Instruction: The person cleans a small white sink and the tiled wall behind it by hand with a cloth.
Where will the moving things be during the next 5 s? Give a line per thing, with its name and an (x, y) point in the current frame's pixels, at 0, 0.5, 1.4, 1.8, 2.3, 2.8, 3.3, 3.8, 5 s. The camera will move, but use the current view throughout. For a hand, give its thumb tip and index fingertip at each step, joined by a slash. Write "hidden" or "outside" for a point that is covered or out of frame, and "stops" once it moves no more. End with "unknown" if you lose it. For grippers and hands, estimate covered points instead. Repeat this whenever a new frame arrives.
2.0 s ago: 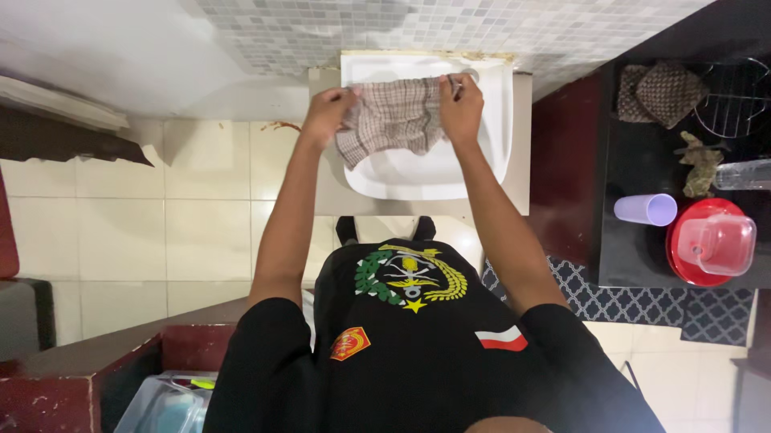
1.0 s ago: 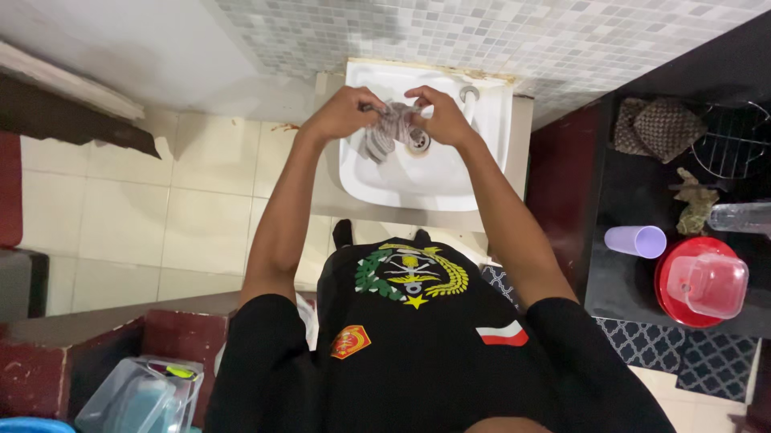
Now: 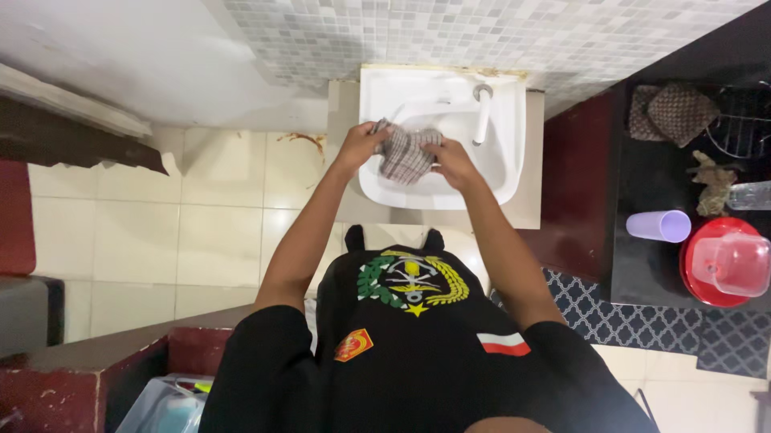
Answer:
checkered grey-brown cloth: (407, 154) (396, 157) (376, 85) (375, 131) (382, 192) (445, 202) (483, 192) (502, 166) (503, 164)
left hand: (391, 131)/(391, 136) (373, 149)/(374, 134) (377, 96)/(356, 80) (379, 141)/(367, 116) (424, 207)/(405, 177) (408, 169)/(406, 160) (412, 175)/(407, 179) (423, 167)/(409, 170) (424, 175)/(415, 173)
right hand: (424, 144)/(419, 145) (423, 159)/(422, 152) (425, 197)/(441, 181) (422, 169)/(437, 156) (388, 166)/(395, 149) (439, 203)/(442, 184) (483, 181)/(520, 177) (501, 155)/(527, 153) (488, 160)/(513, 129)

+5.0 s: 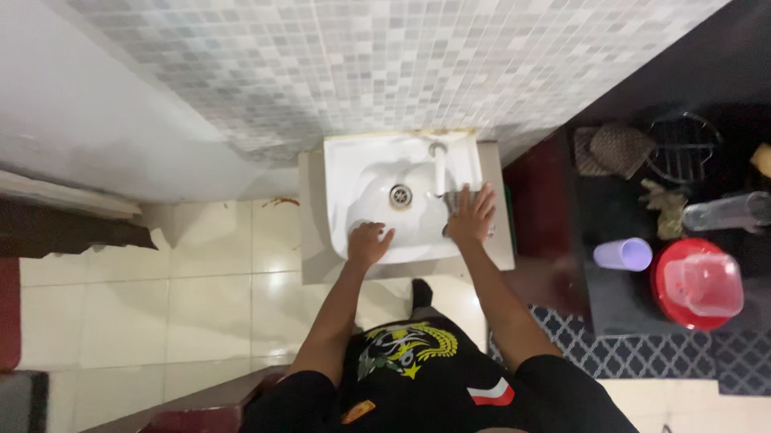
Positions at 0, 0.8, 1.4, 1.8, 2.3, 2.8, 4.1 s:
checkered grey-brown cloth: (466, 212) (397, 246) (444, 61) (325, 4) (442, 59) outside outside
left hand: (392, 231)/(384, 229) (366, 189)/(367, 181) (350, 169)/(359, 144) (350, 172)/(361, 145) (354, 170)/(362, 141) (354, 171)/(361, 144) (375, 182)/(363, 156)
right hand: (453, 210)/(470, 180) (379, 237)/(389, 231) (447, 67)/(469, 79) (292, 18)/outside (433, 52)/(472, 65) outside outside

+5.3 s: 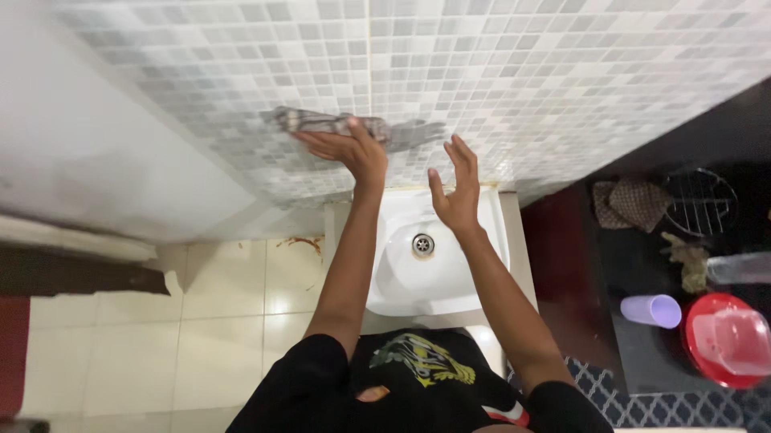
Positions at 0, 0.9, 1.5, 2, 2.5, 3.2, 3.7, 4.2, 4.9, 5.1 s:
checkered grey-brown cloth: (330, 124) (290, 136) (382, 176) (412, 113) (343, 103) (461, 95) (580, 95) (506, 105) (569, 115) (473, 139)
left hand: (354, 123)/(302, 131) (296, 135)/(258, 142) (399, 166)/(371, 163) (446, 126)/(418, 112) (372, 107)/(328, 100) (460, 130)/(458, 99) (424, 128)/(398, 105) (387, 140)/(364, 124) stops
right hand: (433, 171)/(446, 146) (477, 174)/(472, 164) (507, 151)/(505, 140) (510, 160)/(511, 149) (465, 182)/(465, 170) (448, 154)/(472, 104) (535, 107)/(590, 89) (471, 109)/(521, 97) (532, 115)/(585, 100) (433, 147)/(471, 122)

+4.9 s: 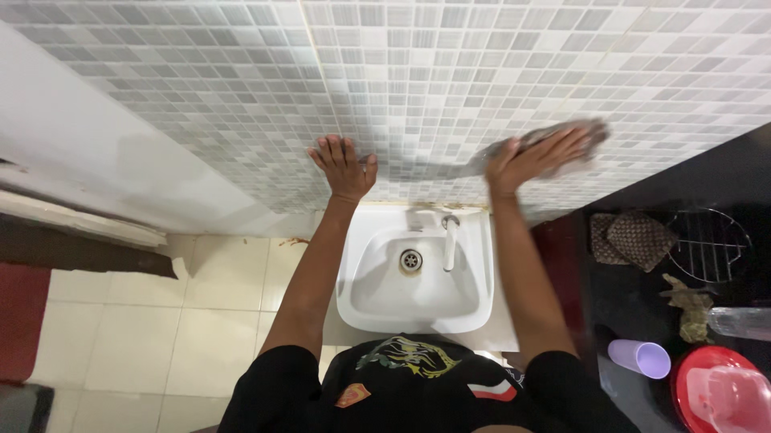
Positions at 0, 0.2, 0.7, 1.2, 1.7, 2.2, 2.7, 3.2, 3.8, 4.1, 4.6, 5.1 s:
checkered grey-brown cloth: (554, 142) (456, 159) (534, 158) (529, 126) (438, 154) (435, 173) (390, 137) (304, 185) (326, 129) (422, 157) (421, 136) (355, 246)
left hand: (372, 154)/(346, 138) (372, 154)/(347, 138) (371, 156)/(344, 140) (372, 156)/(346, 139) (373, 156)/(347, 138) (371, 176)/(350, 156) (413, 154)/(406, 133) (318, 173)/(280, 184) (371, 119)/(325, 111) (450, 168)/(444, 149) (458, 149)/(452, 128) (363, 255)/(365, 232)
right hand: (517, 139)/(572, 127) (416, 165)/(454, 142) (509, 152)/(550, 144) (498, 128)/(535, 111) (406, 167)/(423, 138) (416, 193)/(451, 164) (408, 175)/(430, 139) (478, 193)/(493, 167) (502, 198)/(514, 170) (520, 202)/(532, 175) (526, 219)/(539, 195) (476, 265)/(483, 242)

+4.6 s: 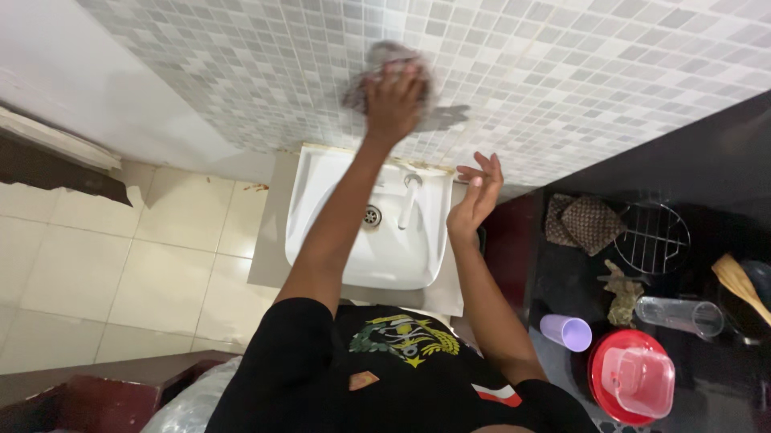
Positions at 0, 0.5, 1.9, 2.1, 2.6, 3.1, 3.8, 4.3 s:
checkered grey-brown cloth: (389, 78) (311, 190) (305, 274) (325, 277) (414, 278) (431, 239) (434, 231) (431, 249)
left hand: (426, 99)/(422, 75) (318, 201)/(323, 178) (345, 278)/(323, 245) (346, 295)/(334, 253) (350, 255)/(345, 256) (338, 237)/(338, 253) (342, 241)/(339, 254) (344, 246)/(342, 255)
right hand: (477, 177)/(494, 155) (423, 221)/(436, 200) (320, 255)/(321, 245) (325, 263)/(332, 274) (406, 290)/(416, 267) (416, 237)/(441, 221) (438, 234)/(447, 243) (435, 251)/(442, 258)

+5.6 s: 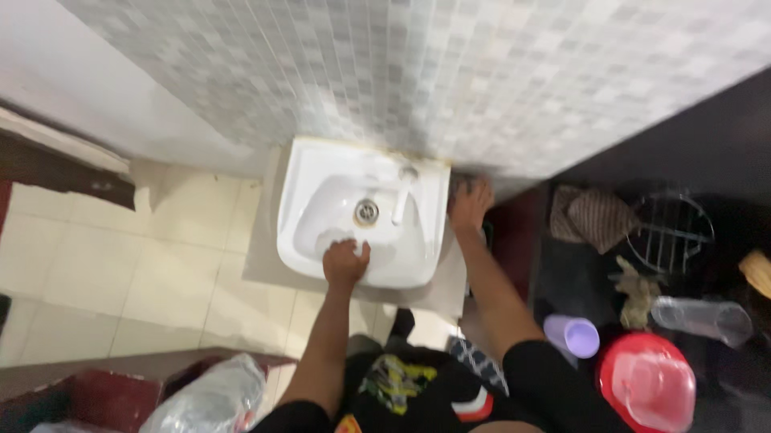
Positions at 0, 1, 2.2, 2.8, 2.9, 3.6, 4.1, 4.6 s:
checkered grey-brown cloth: (470, 190) (434, 294) (261, 259) (272, 180) (274, 165) (306, 191) (280, 252) (349, 281)
left hand: (365, 243)/(356, 244) (343, 293)/(341, 269) (278, 276)/(274, 252) (291, 197)/(283, 175) (291, 183)/(285, 163) (327, 226)/(316, 200) (309, 288)/(303, 252) (313, 281)/(315, 267)
right hand: (453, 195)/(464, 176) (413, 292)/(432, 270) (280, 267)/(284, 264) (344, 257)/(360, 252) (343, 256)/(360, 252) (343, 256)/(361, 253) (291, 246)/(305, 230) (335, 283)/(342, 272)

